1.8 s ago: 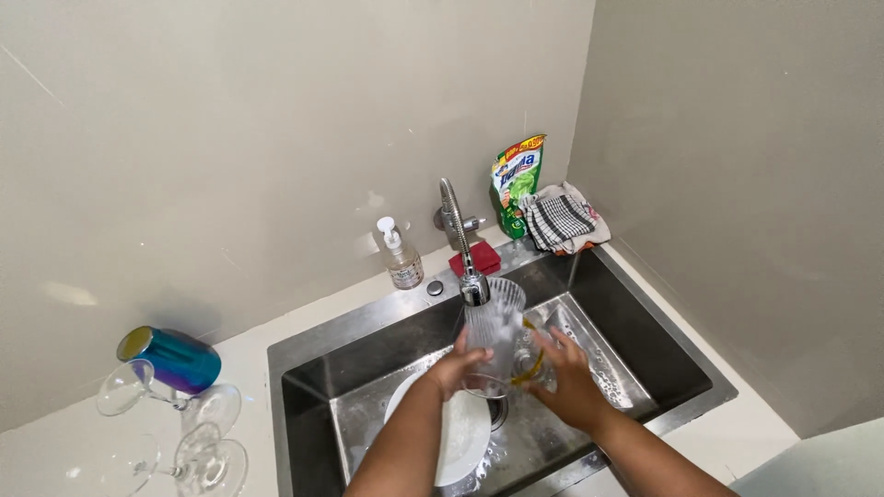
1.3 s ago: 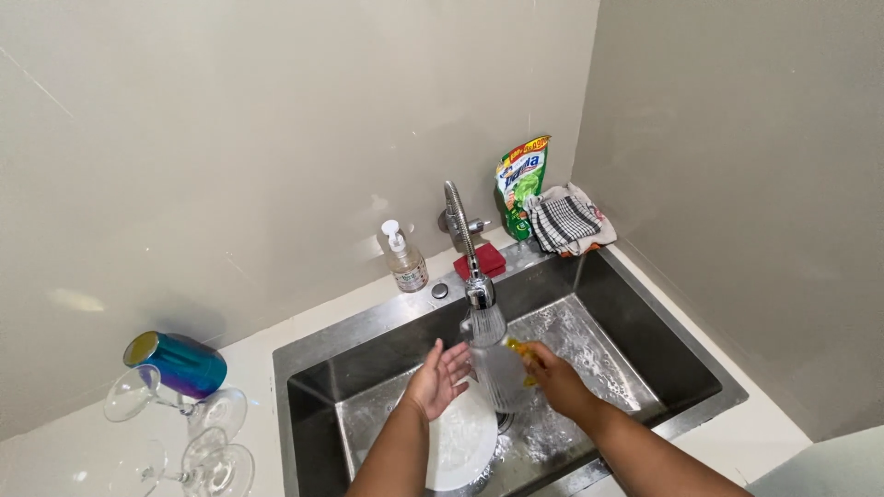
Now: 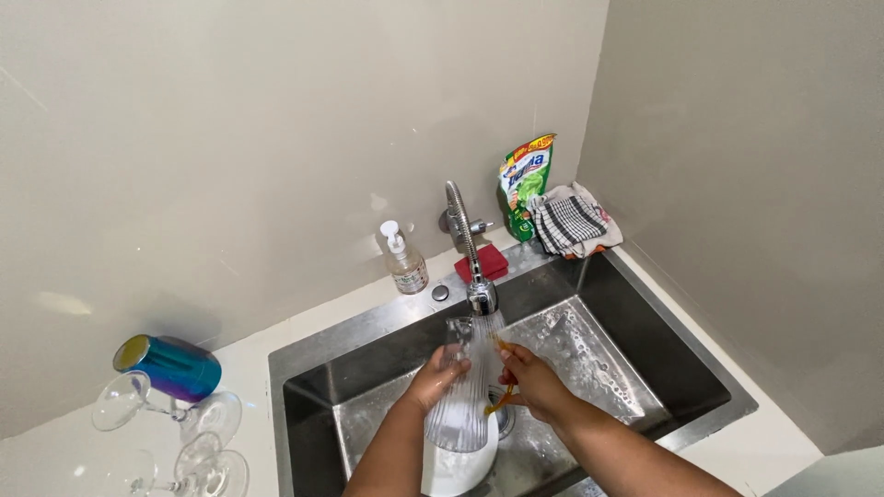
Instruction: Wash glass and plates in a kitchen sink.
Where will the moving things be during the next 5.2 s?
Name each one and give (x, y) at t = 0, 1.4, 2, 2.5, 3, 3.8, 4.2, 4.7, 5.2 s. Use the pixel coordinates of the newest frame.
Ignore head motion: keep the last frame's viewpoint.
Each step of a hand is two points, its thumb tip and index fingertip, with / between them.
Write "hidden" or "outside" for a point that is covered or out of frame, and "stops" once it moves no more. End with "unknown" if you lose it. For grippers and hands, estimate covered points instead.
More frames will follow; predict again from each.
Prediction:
ribbed clear glass pitcher with yellow handle: (466, 387) (449, 349) (504, 363) (511, 387) (503, 369) (522, 364) (554, 361) (539, 331) (499, 362)
left hand: (471, 361)/(463, 348) (438, 329)/(430, 327) (494, 340)/(481, 336) (521, 406)/(488, 364) (507, 396)/(466, 359) (461, 379)/(459, 371) (453, 383)/(461, 386) (456, 385)/(460, 387) (458, 367)/(463, 369)
right hand: (505, 352)/(496, 350) (490, 356)/(487, 335) (532, 401)/(533, 357) (529, 350)/(524, 350) (523, 337)/(526, 347) (531, 329)/(534, 333) (492, 392)/(501, 392) (525, 397)/(520, 391) (538, 323)/(531, 340)

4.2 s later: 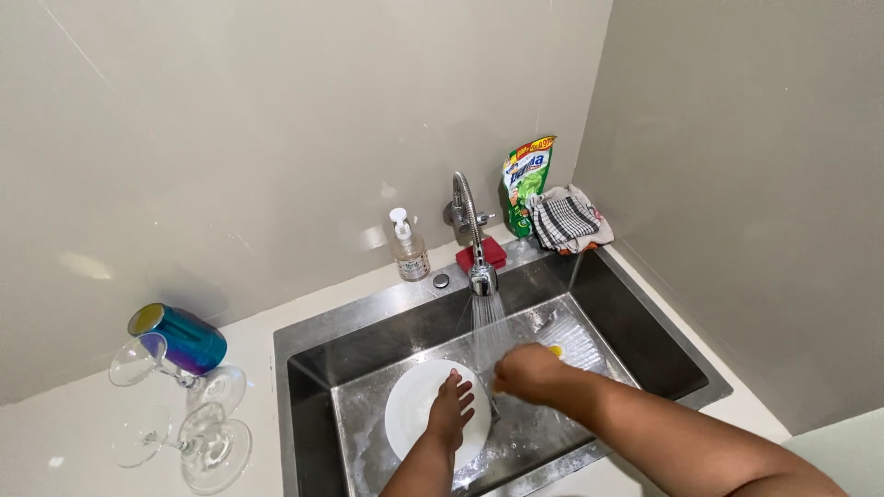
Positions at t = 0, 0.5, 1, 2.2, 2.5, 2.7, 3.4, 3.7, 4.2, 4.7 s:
ribbed clear glass pitcher with yellow handle: (555, 353) (541, 325) (499, 355) (488, 338) (491, 343) (491, 346) (489, 353) (487, 359) (489, 367) (479, 339)
left hand: (453, 372)/(460, 377) (456, 375)/(458, 378) (459, 357)/(463, 361) (502, 365)/(461, 321) (505, 373)/(466, 330) (506, 374)/(462, 332) (505, 377)/(466, 339) (503, 380)/(464, 346) (504, 390)/(466, 356) (498, 377)/(461, 342)
right hand: (494, 380)/(502, 381) (524, 388)/(519, 382) (541, 318)/(533, 333) (480, 229)/(483, 206) (485, 216)/(480, 197) (503, 208)/(493, 195) (502, 237)/(500, 209) (504, 276)/(499, 269) (486, 298)/(481, 300) (501, 334)/(501, 342)

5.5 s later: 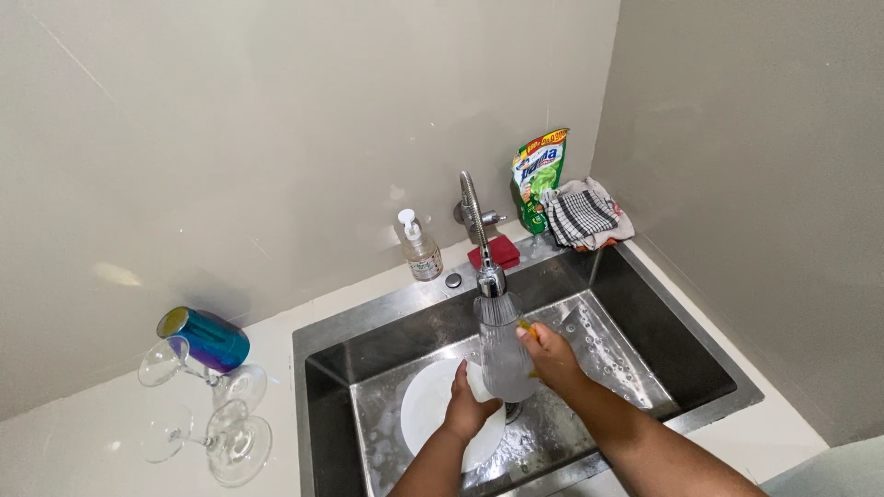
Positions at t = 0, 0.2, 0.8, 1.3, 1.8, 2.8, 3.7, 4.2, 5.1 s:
ribbed clear glass pitcher with yellow handle: (506, 355) (511, 362) (524, 366) (571, 378) (590, 347) (504, 354) (512, 365) (511, 377) (526, 337)
left hand: (502, 403)/(461, 360) (495, 407)/(458, 363) (489, 408)/(464, 377) (494, 414)/(488, 404) (494, 416)/(490, 408) (483, 400)/(488, 403) (451, 387)/(438, 386) (453, 397)/(439, 398) (465, 322)/(476, 331)
right hand: (521, 330)/(526, 344) (520, 328)/(525, 343) (511, 337)/(525, 346) (518, 394)/(517, 389) (530, 369)/(526, 367) (530, 323)/(523, 334) (520, 340)/(518, 345) (525, 351)/(520, 360) (582, 349)/(569, 354)

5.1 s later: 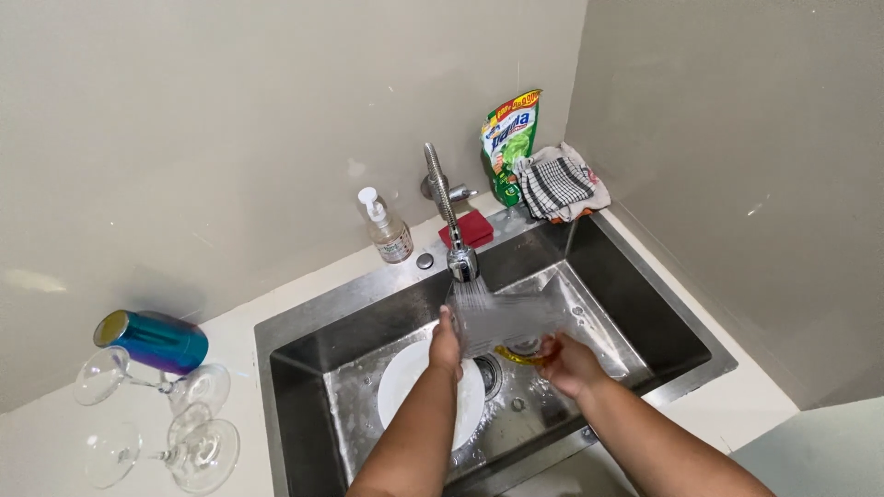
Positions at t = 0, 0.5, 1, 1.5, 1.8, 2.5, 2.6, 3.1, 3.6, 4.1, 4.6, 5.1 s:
ribbed clear glass pitcher with yellow handle: (506, 319) (497, 312) (470, 351) (491, 340) (482, 353) (482, 345) (482, 343) (473, 325) (463, 342) (440, 395) (420, 405) (447, 382)
left hand: (442, 307)/(454, 315) (459, 305)/(454, 296) (427, 343)/(465, 353) (486, 372)/(464, 329) (444, 360)/(450, 355) (441, 407)/(446, 404) (438, 413)/(445, 410) (426, 426)/(428, 416) (422, 424)/(408, 412) (437, 435)/(376, 415) (436, 457)/(351, 401) (433, 406)/(367, 385)
right hand: (563, 328)/(550, 333) (535, 342)/(535, 331) (518, 330)/(514, 309) (495, 320)/(487, 323) (501, 324)/(474, 338) (471, 358)/(495, 306) (471, 353)/(495, 304) (465, 333)/(485, 294) (456, 352)/(473, 314) (452, 373)/(449, 378) (452, 380)/(442, 416) (491, 342)/(491, 342)

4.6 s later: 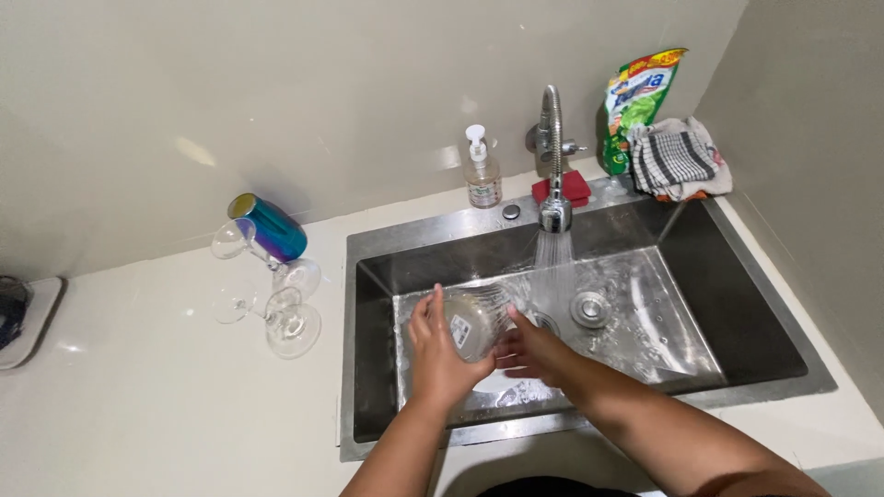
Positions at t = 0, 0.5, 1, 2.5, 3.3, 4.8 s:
ribbed clear glass pitcher with yellow handle: (482, 318) (508, 312) (566, 287) (593, 283) (523, 296) (547, 277)
left hand: (491, 358)/(429, 288) (495, 321)/(439, 288) (540, 282)/(502, 254) (540, 245)/(538, 254) (469, 276)/(494, 289) (462, 329)/(473, 328)
right hand: (514, 309)/(495, 340) (558, 291)/(557, 294) (622, 281)/(621, 278) (656, 293)/(649, 292) (588, 279)/(581, 288) (546, 272)/(543, 264)

